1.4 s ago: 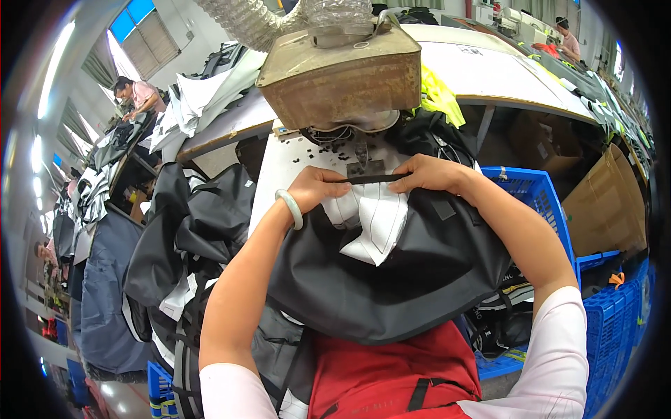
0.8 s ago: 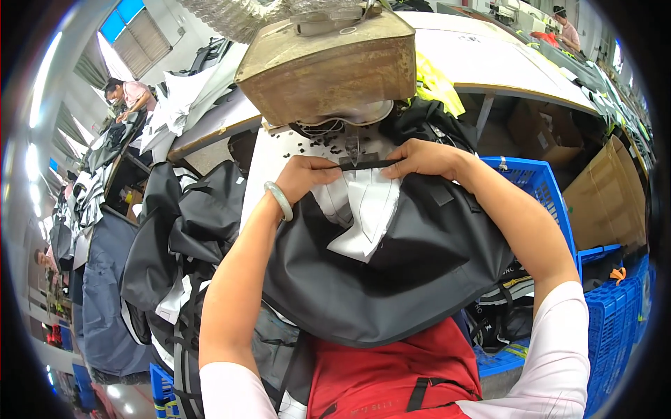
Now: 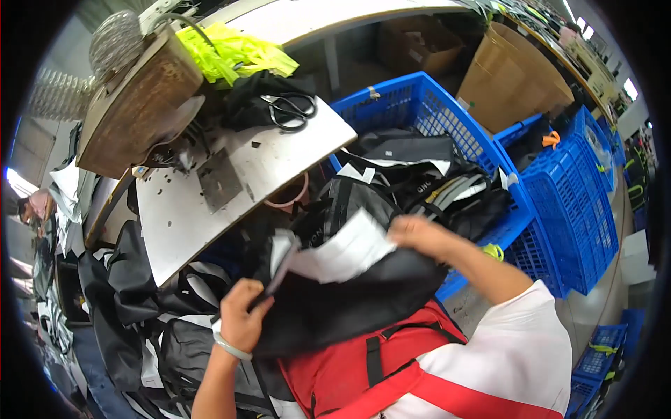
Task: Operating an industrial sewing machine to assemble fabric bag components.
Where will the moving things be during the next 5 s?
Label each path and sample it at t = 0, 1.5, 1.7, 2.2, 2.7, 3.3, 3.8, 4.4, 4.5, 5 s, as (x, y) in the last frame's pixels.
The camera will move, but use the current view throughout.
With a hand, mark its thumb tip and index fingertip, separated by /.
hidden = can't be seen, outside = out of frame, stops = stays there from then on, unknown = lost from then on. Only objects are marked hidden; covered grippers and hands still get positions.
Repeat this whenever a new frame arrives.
black bag shell with white lining: (346, 288) (405, 146) stops
grey and black Simond bag shell: (189, 361) (189, 361) (189, 361) outside outside outside outside (270, 407) (244, 399) (234, 363)
left hand: (268, 299)/(257, 288) (324, 344)/(321, 334) (306, 380)/(301, 373) outside outside outside outside (235, 355)/(234, 327) (202, 312)/(199, 283) (208, 243)/(211, 229)
right hand: (390, 236)/(390, 238) (335, 237)/(331, 235) (328, 251)/(325, 250) (335, 242)/(332, 240) (291, 310)/(278, 305) outside (233, 385)/(190, 380) (279, 303)/(266, 300) (270, 261)/(258, 256) (214, 222)/(221, 224)

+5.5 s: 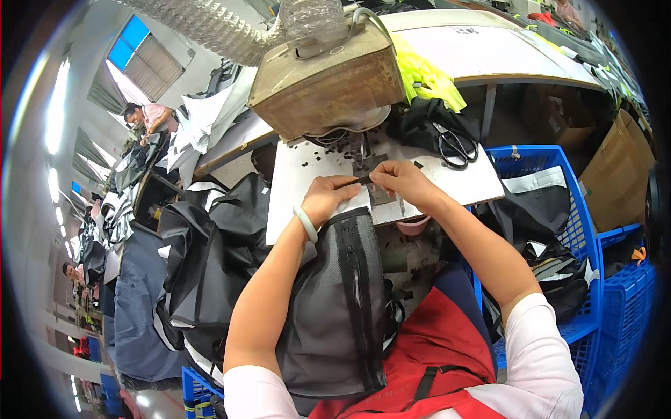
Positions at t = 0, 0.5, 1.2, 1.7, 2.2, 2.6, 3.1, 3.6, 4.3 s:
grey and black Simond bag shell: (335, 304) (346, 298) (301, 326) (291, 342) (412, 338) (411, 340) (412, 334) (403, 301) (404, 293)
left hand: (359, 188)/(357, 184) (355, 173)/(355, 170) (182, 325)/(184, 310) (187, 370)/(194, 349) outside/(441, 410) (385, 316)/(404, 303) (387, 292)/(390, 282) (364, 207)/(367, 198) (370, 179)/(368, 177)
right hand: (371, 177)/(374, 187) (370, 162)/(370, 170) (414, 339)/(410, 339) (370, 362)/(352, 345) (401, 286)/(407, 281) (411, 340)/(416, 328) (421, 293)/(424, 287) (387, 202)/(390, 196) (389, 174)/(394, 169)

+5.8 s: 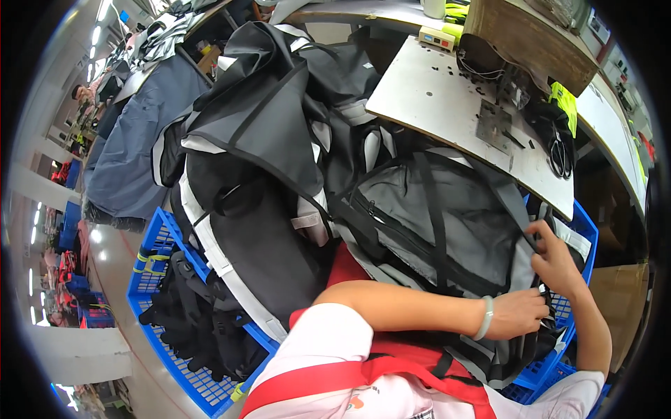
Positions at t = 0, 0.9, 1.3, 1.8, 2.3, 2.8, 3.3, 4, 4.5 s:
grey and black Simond bag shell: (440, 246) (473, 253) (495, 287) (522, 285) (517, 293) (525, 289) (534, 284) (565, 372) (533, 325)
grey and black Simond bag shell: (262, 120) (264, 117) (225, 199) (301, 218) (311, 200) (306, 213) (305, 218) (295, 234) (306, 205)
left hand: (525, 327)/(529, 323) (328, 196)/(326, 193) (316, 339)/(314, 338) (394, 333)/(392, 326) (391, 316)/(398, 313) (400, 310)/(407, 304) (424, 292)/(428, 281) (439, 325)/(448, 314) (461, 272)/(462, 264)
right hand: (543, 262)/(536, 236) (572, 327)/(582, 304) (604, 315)/(611, 297) (569, 309)/(582, 288) (474, 374)/(488, 344) (488, 356)/(500, 336) (469, 355)/(489, 325) unknown

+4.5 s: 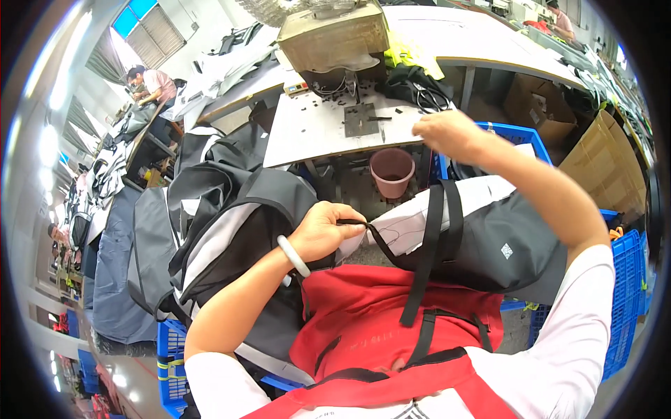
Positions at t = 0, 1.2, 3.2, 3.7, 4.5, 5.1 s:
grey and black Simond bag shell: (488, 236) (428, 173) (548, 216) (519, 211) stops
grey and black Simond bag shell: (236, 241) (256, 185) (264, 226) (264, 226) (268, 201) (315, 189)
left hand: (362, 230)/(364, 225) (356, 114)/(358, 113) (369, 252)/(368, 250) (350, 292)/(351, 288) (264, 242)/(262, 241) (348, 158)/(349, 152)
right hand: (433, 142)/(427, 137) (378, 117)/(376, 121) (576, 177)/(582, 172) (479, 255)/(483, 250) (304, 255)/(285, 226) (371, 162)/(374, 159)

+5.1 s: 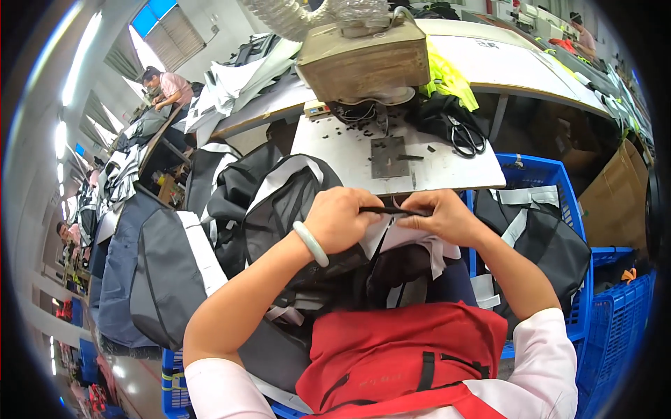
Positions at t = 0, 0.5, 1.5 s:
grey and black Simond bag shell: (335, 241) (358, 224) (352, 225)
left hand: (376, 218)/(376, 208) (383, 168)/(381, 167) (376, 145)/(372, 142)
right hand: (401, 224)/(404, 216) (405, 170)/(405, 172) (393, 147)/(393, 150)

